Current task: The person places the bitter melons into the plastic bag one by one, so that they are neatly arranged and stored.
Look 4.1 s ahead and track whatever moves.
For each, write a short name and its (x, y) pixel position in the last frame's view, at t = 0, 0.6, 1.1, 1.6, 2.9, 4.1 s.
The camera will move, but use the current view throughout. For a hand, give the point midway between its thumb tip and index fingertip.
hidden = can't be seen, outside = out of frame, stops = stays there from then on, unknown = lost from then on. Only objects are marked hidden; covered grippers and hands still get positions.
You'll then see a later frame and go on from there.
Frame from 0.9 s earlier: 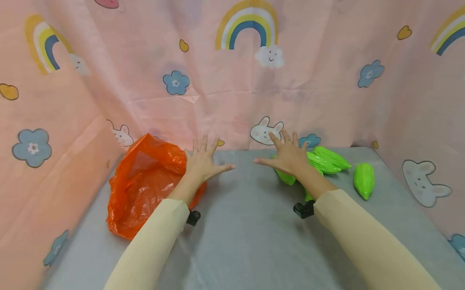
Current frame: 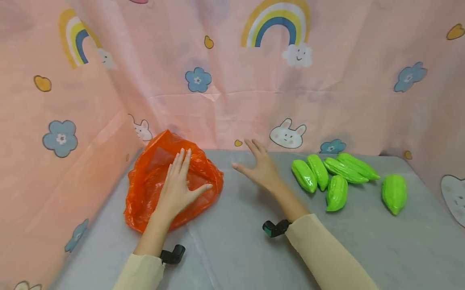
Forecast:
orange plastic bag: (169, 180) (169, 180) (169, 180) (175, 182) (193, 177) (210, 178)
left hand: (208, 167) (181, 168) (164, 175) (163, 180) (181, 179) (188, 179)
right hand: (245, 151) (223, 162) (219, 173) (216, 181) (246, 165) (262, 158)

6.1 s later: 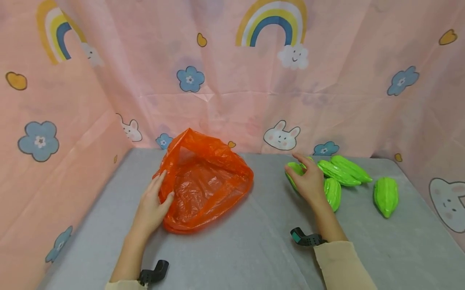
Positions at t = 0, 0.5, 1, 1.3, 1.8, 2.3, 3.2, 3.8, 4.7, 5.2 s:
green bitter melon: (296, 176) (295, 176) (295, 176) (292, 176) (290, 177) (289, 177) (276, 176) (256, 175) (233, 170) (230, 173)
right hand: (295, 160) (295, 162) (294, 167) (293, 168) (289, 172) (288, 171) (273, 171) (253, 170) (231, 168) (228, 170)

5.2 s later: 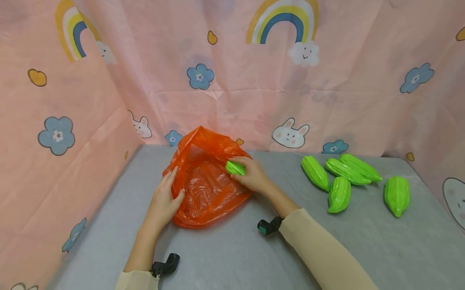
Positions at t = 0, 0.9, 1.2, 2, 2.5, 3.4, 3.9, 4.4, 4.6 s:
right hand: (236, 167) (239, 166) (251, 165) (276, 156) (291, 157) (305, 158) (313, 160) stops

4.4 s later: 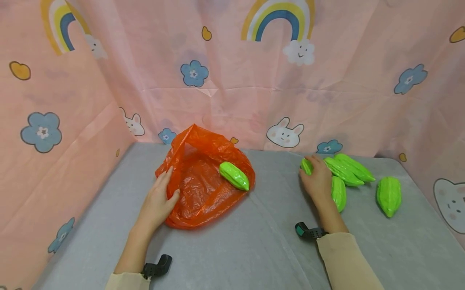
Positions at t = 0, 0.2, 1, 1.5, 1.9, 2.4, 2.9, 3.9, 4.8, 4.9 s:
green bitter melon: (310, 171) (306, 170) (299, 172) (295, 168) (288, 167) (277, 163) (252, 160) (231, 170) (224, 176) (223, 176)
right hand: (310, 162) (308, 161) (302, 157) (298, 154) (288, 153) (276, 149) (252, 146) (230, 158) (223, 167) (222, 168)

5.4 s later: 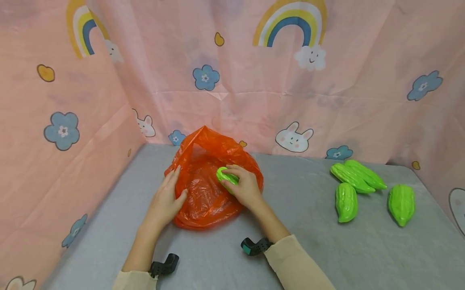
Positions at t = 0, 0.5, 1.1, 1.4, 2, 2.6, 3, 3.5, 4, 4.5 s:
green bitter melon: (230, 179) (230, 180) (231, 181) (230, 181) (230, 189) (232, 183) stops

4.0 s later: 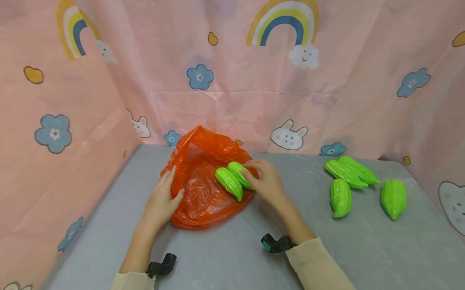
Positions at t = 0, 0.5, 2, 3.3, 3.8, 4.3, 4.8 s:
green bitter melon: (341, 197) (341, 197) (341, 197) (339, 197) (337, 197) (338, 196) (330, 189)
right hand: (249, 168) (283, 167) (358, 171) (342, 186) (341, 185) (340, 184) (332, 178)

